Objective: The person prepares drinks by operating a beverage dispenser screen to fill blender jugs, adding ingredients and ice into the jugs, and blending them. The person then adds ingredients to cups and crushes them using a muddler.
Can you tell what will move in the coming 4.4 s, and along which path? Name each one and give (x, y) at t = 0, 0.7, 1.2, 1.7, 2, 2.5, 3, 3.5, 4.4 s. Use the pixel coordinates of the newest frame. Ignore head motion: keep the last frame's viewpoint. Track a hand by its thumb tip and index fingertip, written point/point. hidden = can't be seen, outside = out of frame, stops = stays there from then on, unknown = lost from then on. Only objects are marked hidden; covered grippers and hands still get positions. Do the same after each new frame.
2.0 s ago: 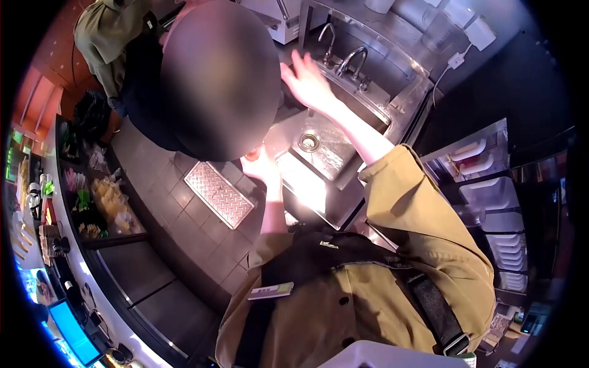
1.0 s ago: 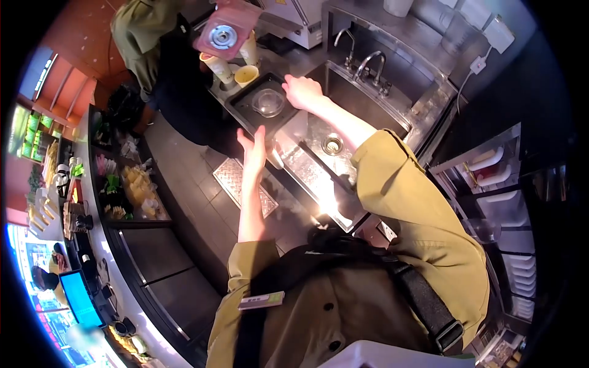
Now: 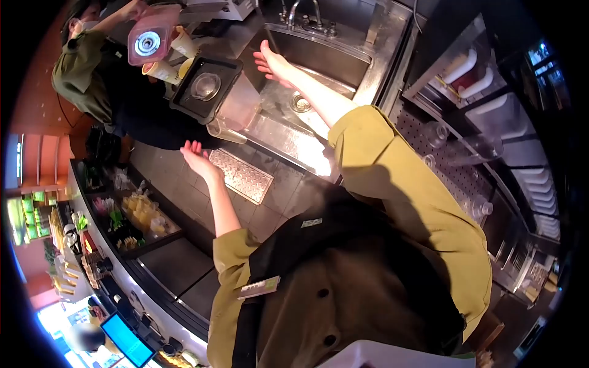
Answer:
left hand: (181, 150)/(187, 143) (469, 297)/(473, 294) (521, 305)/(524, 302) (530, 300)/(537, 295) (533, 291)/(537, 290) (536, 300)/(536, 305) (542, 292)/(544, 296) unknown
right hand: (263, 42)/(255, 56) (464, 304)/(464, 296) (494, 320)/(494, 315) (527, 322)/(526, 321) (540, 285)/(540, 284) (545, 275)/(545, 273) (536, 286)/(538, 282) (545, 269)/(546, 268) (547, 274)/(546, 273)

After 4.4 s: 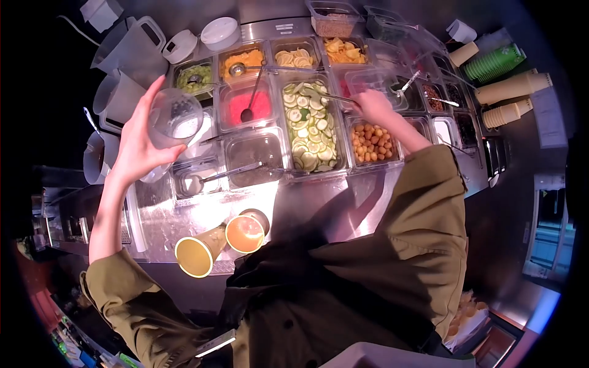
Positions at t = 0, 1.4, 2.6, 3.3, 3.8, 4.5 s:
clear plastic shaker cup: (175, 120) (256, 100) (90, 266) (93, 265) (88, 266) (86, 270)
metal tongs: (329, 97) (342, 92) hidden hidden hidden hidden
white muddler: hidden hidden (79, 234) (81, 247) (81, 239) (118, 190)
left hand: (178, 147)/(163, 78) (255, 131)/(248, 44) (106, 273)/(86, 250) (111, 276)/(86, 246) (108, 275)/(81, 249) (107, 280)/(80, 257)
right hand: (355, 104)/(357, 104) (351, 119)/(355, 110) (73, 242)/(64, 236) (65, 264)/(56, 260) (67, 246)/(60, 244) (145, 234)/(134, 227)

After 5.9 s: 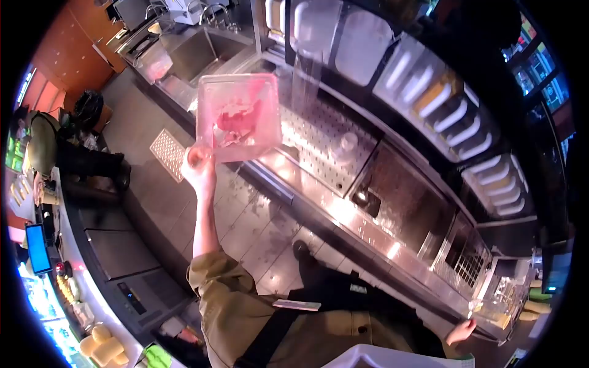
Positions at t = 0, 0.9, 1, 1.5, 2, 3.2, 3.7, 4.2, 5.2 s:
clear blender jug with pink residue: (238, 117) (501, 274) (502, 272) (503, 266) (497, 263) (502, 263) stops
left hand: (211, 150)/(206, 152) (490, 268)/(491, 267) (492, 268)/(494, 265) (500, 270)/(502, 256) (494, 263)/(486, 263) (496, 266)/(492, 259) (495, 267)/(487, 264) stops
right hand: (470, 321)/(474, 319) (531, 308)/(538, 306) (535, 303)/(541, 302) (542, 288)/(549, 286) (543, 283)/(550, 282) unknown

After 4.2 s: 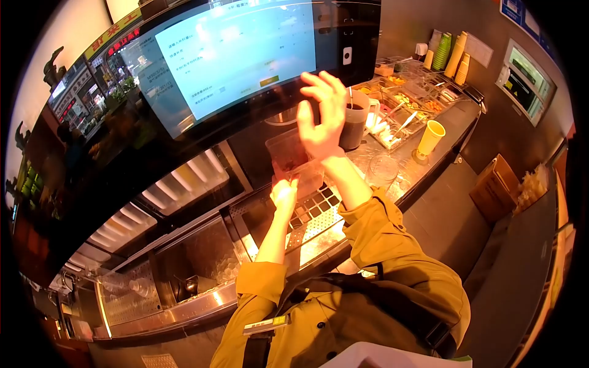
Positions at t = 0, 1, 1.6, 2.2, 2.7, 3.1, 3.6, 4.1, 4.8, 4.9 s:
left hand: (298, 174)/(288, 185) (297, 177)/(287, 190) (298, 177)/(288, 191) (298, 177)/(288, 191) (298, 177)/(288, 189) (299, 176)/(288, 189) (295, 171)/(277, 171) (289, 165)/(280, 163) (286, 164)/(285, 166) (284, 164)/(286, 168)
right hand: (304, 103)/(306, 92) (327, 95)/(322, 78) (297, 105)/(289, 88) (303, 96)/(302, 74) (291, 88)/(303, 64) (268, 85)/(299, 50) (318, 74)/(338, 56) (277, 80)/(310, 48) (316, 73)/(327, 57) (318, 82)/(327, 65)

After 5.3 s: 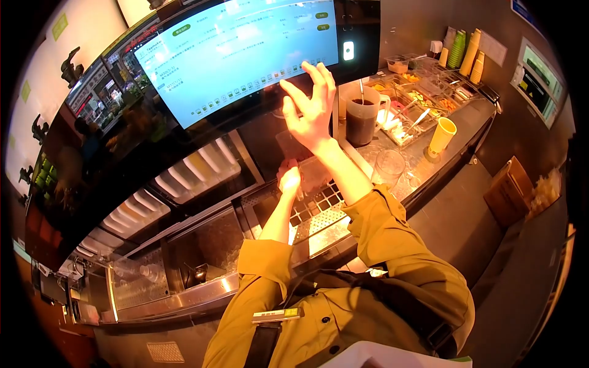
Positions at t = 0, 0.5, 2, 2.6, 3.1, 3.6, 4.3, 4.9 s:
clear blender jug with pink residue: (308, 168) (304, 169) (307, 155) (292, 193) (156, 295) (129, 303) (128, 286) (132, 285)
metal ice scoop: (199, 274) (199, 274) (199, 274) (199, 274) (196, 276) (194, 278) (204, 261) (183, 245)
left hand: (291, 160)/(291, 162) (290, 160)/(292, 164) (293, 161)/(295, 163) (265, 217)/(258, 202) (155, 325)/(152, 316) (133, 329)/(131, 325) (134, 303)/(128, 308) (142, 306)/(126, 297)
right hand: (290, 100)/(286, 84) (283, 101)/(279, 82) (341, 63)/(359, 41) (375, 164)/(376, 151) (202, 252)/(197, 252) (197, 274)/(193, 277) (215, 255)/(219, 252) (197, 230)/(205, 230)

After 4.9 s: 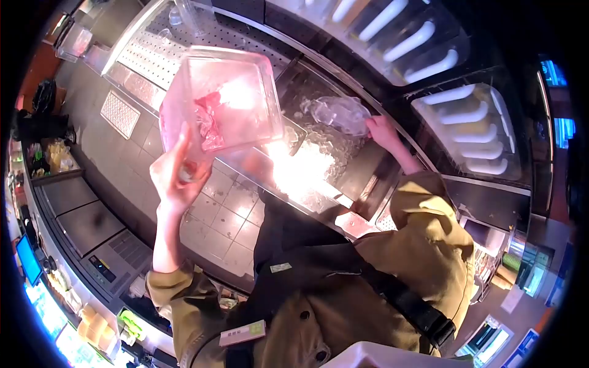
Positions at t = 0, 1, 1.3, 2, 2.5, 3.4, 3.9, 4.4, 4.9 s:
clear blender jug with pink residue: (222, 103) (235, 125) (243, 133) (100, 168) (31, 140) hidden (71, 25) hidden hidden
metal ice scoop: (339, 115) (355, 142) (363, 150) (252, 116) hidden hidden hidden hidden hidden
black square blender lid with clear cap: hidden hidden hidden hidden hidden hidden (74, 21) (92, 27) hidden
left hand: (203, 159)/(185, 125) (211, 186)/(192, 151) (217, 196)/(196, 163) (102, 231)/(85, 214) (35, 180)/(31, 177) unknown
right hand: (366, 120)/(368, 129) (383, 101)/(395, 110) (387, 108)/(392, 119) (285, 132)/(295, 132) (108, 87)/(114, 84) unknown

